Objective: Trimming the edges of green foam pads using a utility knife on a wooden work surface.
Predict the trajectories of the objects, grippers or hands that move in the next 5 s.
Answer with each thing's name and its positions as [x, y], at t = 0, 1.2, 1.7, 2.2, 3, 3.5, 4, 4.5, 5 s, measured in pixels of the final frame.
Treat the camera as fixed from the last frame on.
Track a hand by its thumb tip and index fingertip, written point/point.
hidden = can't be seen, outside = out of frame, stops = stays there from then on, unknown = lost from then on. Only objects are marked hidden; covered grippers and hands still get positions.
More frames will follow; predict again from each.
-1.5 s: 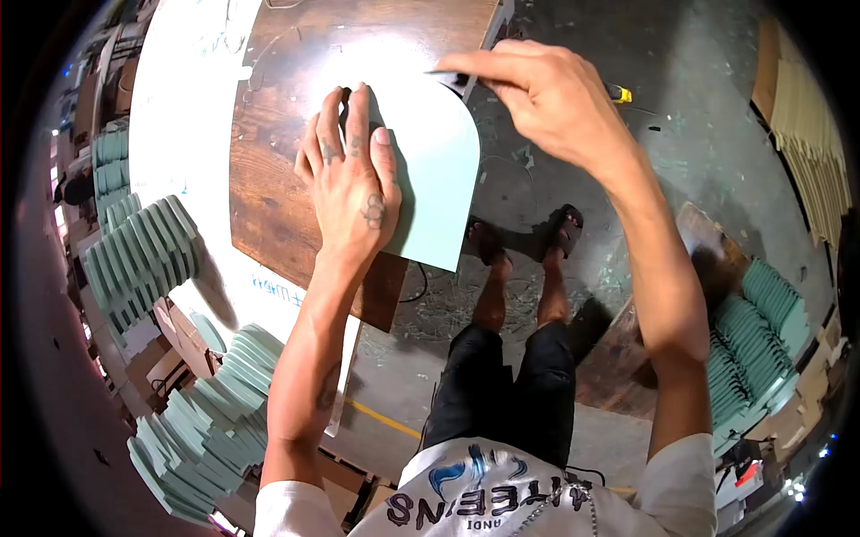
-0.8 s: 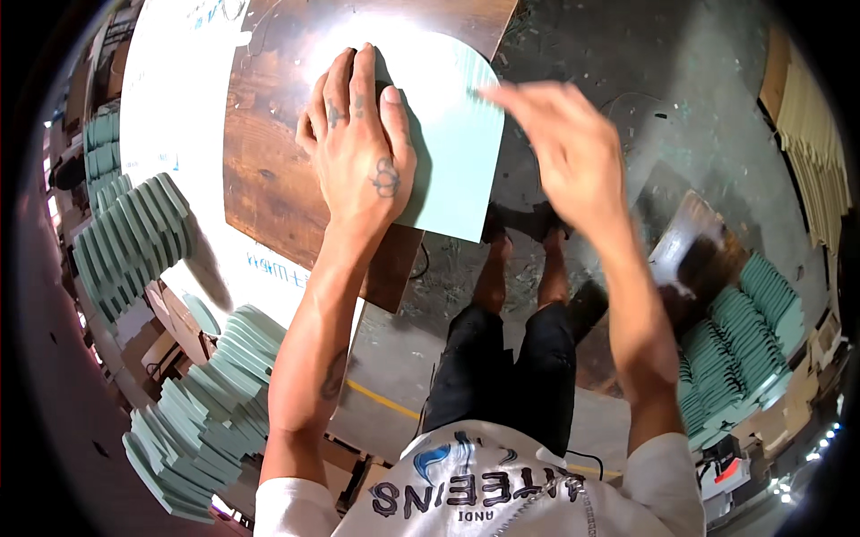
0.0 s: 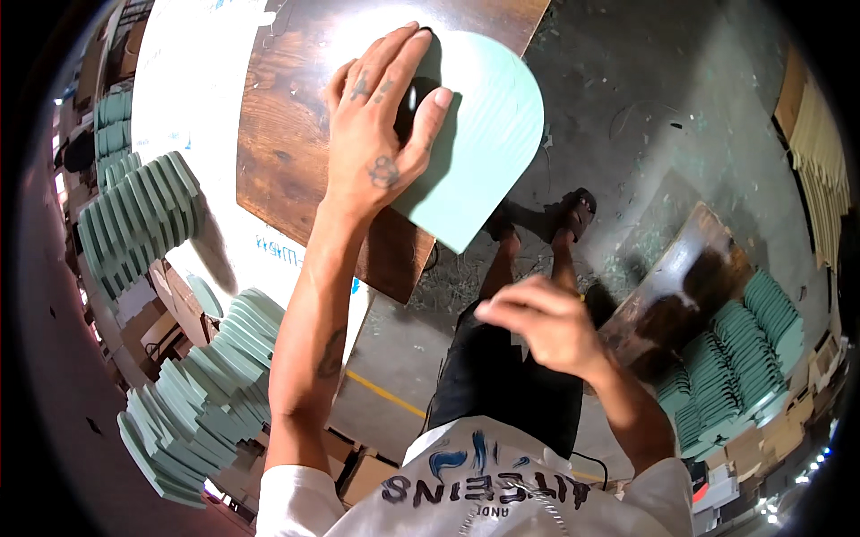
green arch-shaped pad: [460, 134] [459, 157] [464, 157] [451, 161] [442, 173] [444, 169] [451, 170] [460, 171] [446, 179]
yellow and black utility knife: hidden [549, 81] [550, 142] [548, 197] [561, 135] [581, 198] [595, 259] [558, 89] [611, 142]
left hand: [444, 100]/[425, 43] [476, 104]/[457, 60] [464, 90]/[455, 59] [447, 84]/[421, 53] [377, 87]/[364, 60] [376, 87]/[364, 60] [382, 86]/[368, 64] [384, 88]/[374, 94] [483, 141]/[492, 105]
right hand: [520, 311]/[478, 313] [534, 84]/[513, 43] [554, 99]/[519, 58] [549, 195]/[535, 156] [543, 140]/[495, 112] [550, 195]/[521, 164] [540, 293]/[502, 295] [509, 93]/[455, 79] [598, 95]/[599, 49]

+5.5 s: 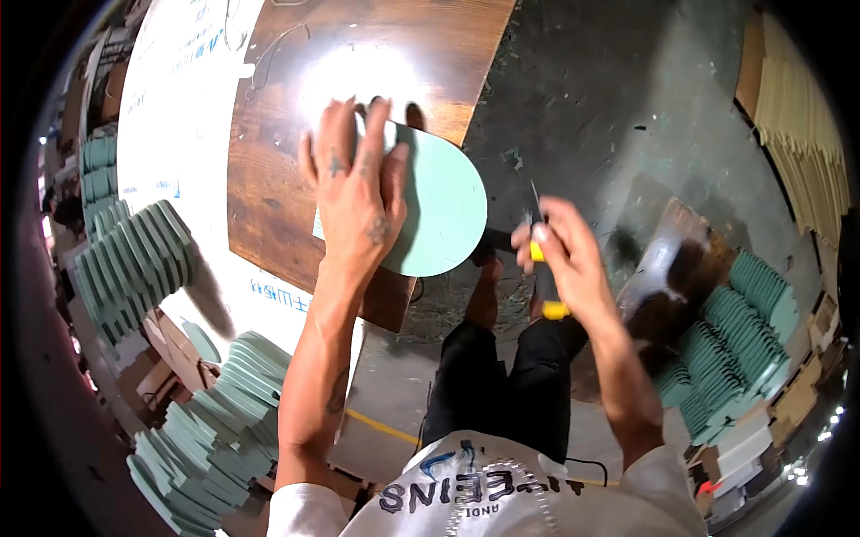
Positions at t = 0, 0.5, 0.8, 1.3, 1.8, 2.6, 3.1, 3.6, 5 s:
green arch-shaped pad: [410, 199] [405, 196] [407, 197] [414, 203] [413, 199] [436, 373] outside hidden outside
yellow and black utility knife: [542, 255] [539, 226] [535, 236] [528, 254] [517, 285] [540, 365] outside hidden hidden
left hand: [395, 148]/[387, 107] [390, 145]/[393, 116] [372, 142]/[360, 120] [371, 137]/[354, 137] [370, 130]/[346, 132] [456, 367]/[418, 284] outside unknown
right hand: [538, 230]/[526, 209] [502, 229]/[466, 210] [496, 202]/[474, 167] [503, 258]/[469, 245] [474, 290]/[452, 267] [479, 354]/[491, 317] outside unknown

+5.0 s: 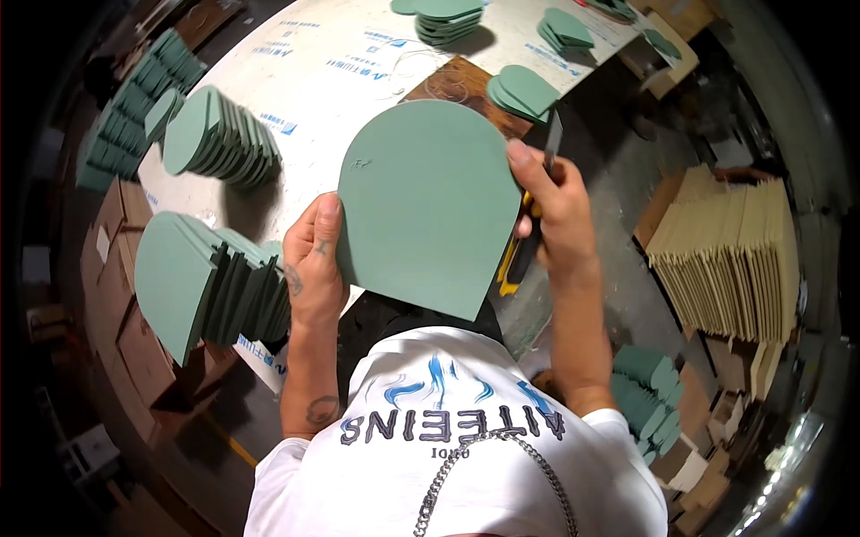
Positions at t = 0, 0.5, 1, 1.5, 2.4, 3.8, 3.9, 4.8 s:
green arch-shaped pad: [427, 208] [388, 168] [379, 163] [313, 279] [370, 193] [510, 108] [516, 107] [523, 100]
yellow and black utility knife: [531, 208] [533, 238] [535, 208] [514, 239] [534, 219] [547, 115] [561, 124] [544, 262]
left hand: [327, 199]/[364, 199] [309, 212]/[339, 189] [321, 248]/[321, 214] [284, 162]/[305, 192] [359, 92]/[370, 144] [518, 133]/[522, 146] [515, 124]/[513, 138] [414, 185]/[408, 189]
right hand: [509, 143]/[496, 184] [490, 240]/[470, 224] [510, 168]/[481, 154] [472, 247]/[445, 218] [503, 186]/[485, 209] [538, 111]/[541, 112] [543, 108]/[548, 109] [546, 221]/[527, 226]

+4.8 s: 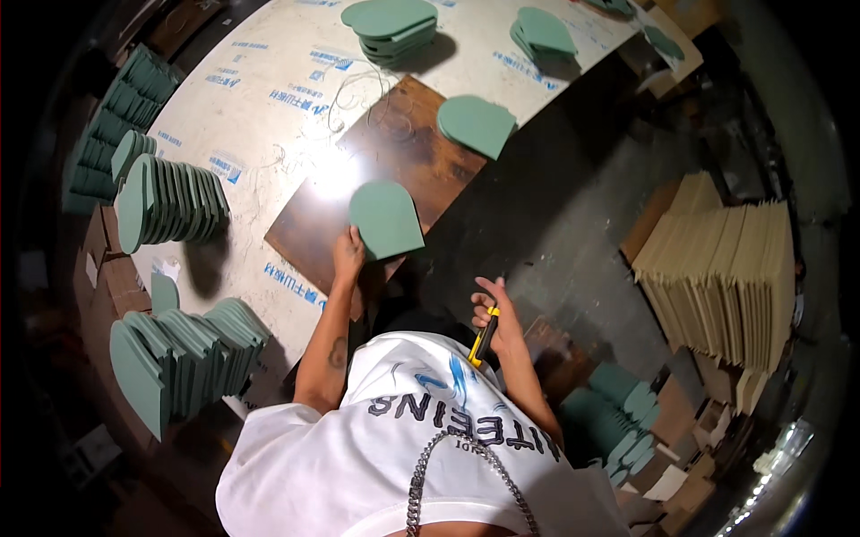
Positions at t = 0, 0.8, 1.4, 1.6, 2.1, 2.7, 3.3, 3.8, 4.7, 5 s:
yellow and black utility knife: [489, 322] [430, 274] [445, 275] [443, 274] [441, 259] [432, 211] [436, 216] [432, 192] [435, 192] [423, 179]
green arch-shaped pad: [386, 220] [385, 220] [391, 223] [390, 224] [392, 226] [392, 225] [377, 221] [382, 220] [370, 201] [368, 194]
left hand: [363, 228]/[360, 229] [381, 210]/[372, 190] [381, 210]/[369, 188] [377, 210]/[367, 189] [375, 213]/[367, 191] [379, 216]/[372, 194] [367, 209]/[348, 193] [371, 218]/[354, 198] [360, 195]/[348, 177] [356, 186]/[346, 162]
right hand: [494, 278]/[475, 280] [429, 292]/[439, 270] [445, 291]/[453, 273] [444, 289]/[451, 271] [444, 273]/[449, 255] [437, 222]/[441, 207] [443, 230]/[444, 213] [442, 203]/[437, 185] [444, 204]/[435, 182] [436, 188]/[424, 168]

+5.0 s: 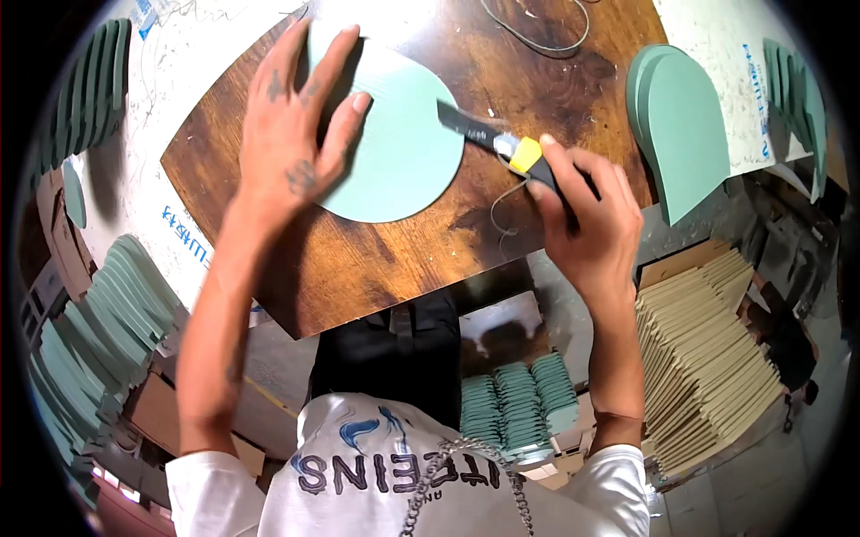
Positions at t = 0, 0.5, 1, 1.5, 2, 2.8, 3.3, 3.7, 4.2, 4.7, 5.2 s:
yellow and black utility knife: [525, 156] [518, 182] [486, 89] [440, 38] [496, 58] outside [535, 83] [534, 83] [539, 83] [558, 310] [557, 279]
green arch-shaped pad: [383, 129] [382, 125] [379, 113] [371, 102] [376, 98] [386, 120] [374, 123] [378, 114] [376, 117] [487, 172] [501, 248]
left hand: [361, 97]/[359, 29] [352, 65]/[310, 36] [340, 64]/[315, 36] [349, 65]/[320, 35] [350, 66]/[322, 35] [365, 81]/[363, 36] [408, 91]/[401, 31] [406, 81]/[397, 24] [393, 57]/[354, 7] [449, 180]/[486, 121] [525, 236]/[565, 203]
right hand: [537, 187]/[544, 140] [521, 213]/[536, 168] [505, 121]/[503, 71] [462, 62]/[454, 19] [515, 83]/[511, 38] [521, 19]/outside [531, 111]/[553, 70] [529, 117]/[551, 69] [529, 121]/[556, 66] [552, 329]/[564, 292] [569, 274]/[591, 250]

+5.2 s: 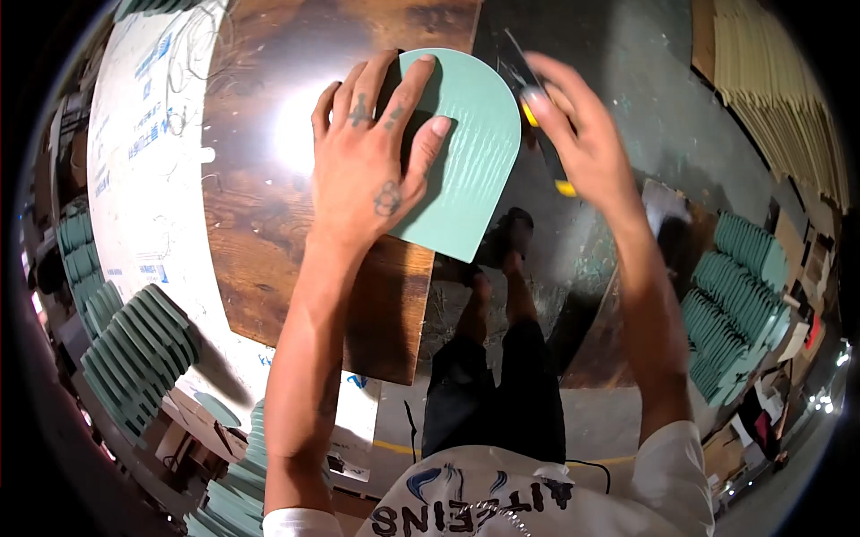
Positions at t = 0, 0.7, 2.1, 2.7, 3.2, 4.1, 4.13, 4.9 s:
yellow and black utility knife: [536, 114] [563, 195] [580, 152] [587, 127] [582, 125] [607, 166] [610, 153] [500, 315]
green arch-shaped pad: [443, 150] [439, 156] [431, 157] [448, 172] [448, 169] stops
left hand: [442, 120]/[425, 65] [427, 115]/[418, 65] [401, 109]/[382, 70] [418, 115]/[397, 89] [414, 112]/[397, 85] [412, 108]/[398, 81] [414, 109]/[400, 81] [400, 112]/[396, 97]
right hand: [534, 97]/[519, 60] [520, 190]/[480, 188] [564, 139]/[537, 110] [548, 130]/[512, 118] [548, 124]/[498, 117] [568, 149]/[517, 121] [566, 145]/[515, 116] [450, 305]/[416, 279]

